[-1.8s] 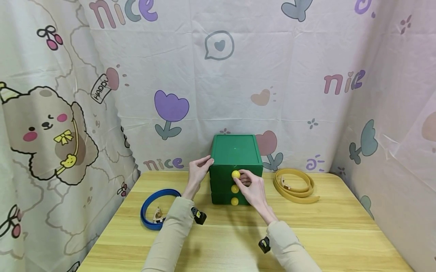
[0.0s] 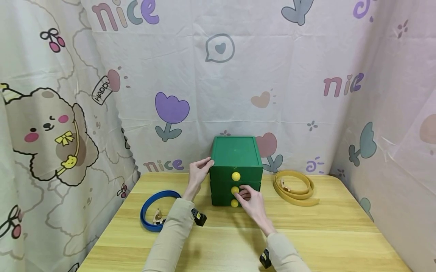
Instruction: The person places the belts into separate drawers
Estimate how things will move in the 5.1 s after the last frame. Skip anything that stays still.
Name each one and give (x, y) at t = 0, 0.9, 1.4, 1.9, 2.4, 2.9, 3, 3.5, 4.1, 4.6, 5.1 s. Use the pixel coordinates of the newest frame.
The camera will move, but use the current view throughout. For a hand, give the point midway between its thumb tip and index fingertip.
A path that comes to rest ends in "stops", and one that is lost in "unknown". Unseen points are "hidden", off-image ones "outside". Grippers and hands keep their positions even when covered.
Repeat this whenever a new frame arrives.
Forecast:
middle green drawer with yellow knob: (233, 188) (233, 188) (234, 188) (234, 189) (234, 191) (235, 192) (234, 193) (235, 194) (235, 196) (236, 199) (236, 201)
right hand: (232, 193) (231, 193) (230, 193) (230, 194) (231, 197) (231, 200) (231, 200) (231, 204) (231, 208) (232, 211) (233, 216)

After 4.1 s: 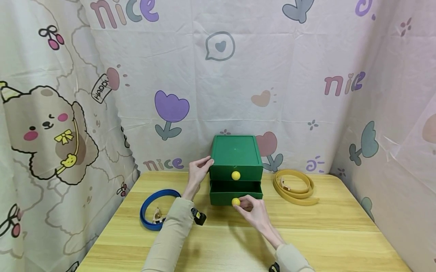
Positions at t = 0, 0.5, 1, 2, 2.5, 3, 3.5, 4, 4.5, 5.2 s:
middle green drawer with yellow knob: (235, 196) (235, 198) (236, 200) (236, 206) (236, 208) (236, 209) stops
right hand: (231, 207) (232, 211) (232, 215) (233, 223) (233, 227) (233, 229) (233, 230) (233, 230) (237, 228) (279, 194)

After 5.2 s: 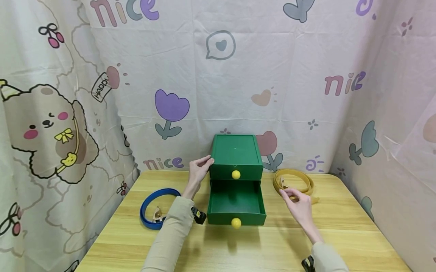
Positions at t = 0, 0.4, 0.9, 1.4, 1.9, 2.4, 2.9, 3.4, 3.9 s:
right hand: (279, 194) (285, 192) (288, 192) (287, 195) (288, 198) (289, 199) (291, 199) (290, 198) (292, 195)

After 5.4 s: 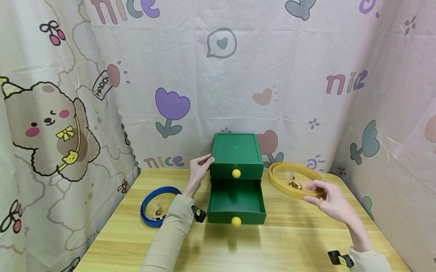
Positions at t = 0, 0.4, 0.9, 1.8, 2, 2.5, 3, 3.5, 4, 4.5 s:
coiled yellow belt: (296, 181) (290, 188) (276, 193) (248, 199) (242, 198) (237, 195) stops
right hand: (302, 197) (302, 204) (290, 209) (260, 212) (253, 211) (244, 207) (239, 210) (241, 211) (245, 210) (247, 208)

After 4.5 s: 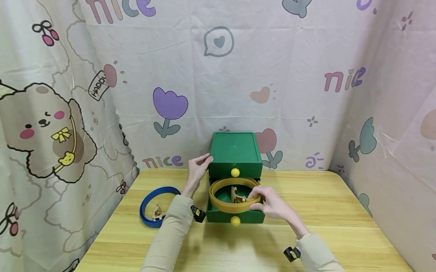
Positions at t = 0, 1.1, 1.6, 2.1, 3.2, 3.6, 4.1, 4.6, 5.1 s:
right hand: (245, 208) (245, 205) (244, 208) (242, 208) (239, 207) (239, 197) (242, 195) (234, 214) (231, 226)

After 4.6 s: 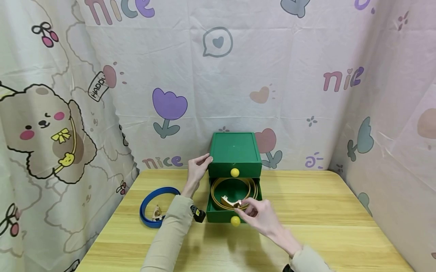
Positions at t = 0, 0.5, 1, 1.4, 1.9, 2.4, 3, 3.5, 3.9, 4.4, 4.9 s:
middle green drawer with yellow knob: (235, 214) (235, 214) (235, 213) (236, 212) (235, 207) (235, 202) (234, 198) (235, 195) (234, 193) stops
right hand: (234, 214) (231, 226) (231, 226) (233, 223) (232, 218) (232, 213) (231, 208) (230, 204) (230, 202) (230, 200) (231, 197)

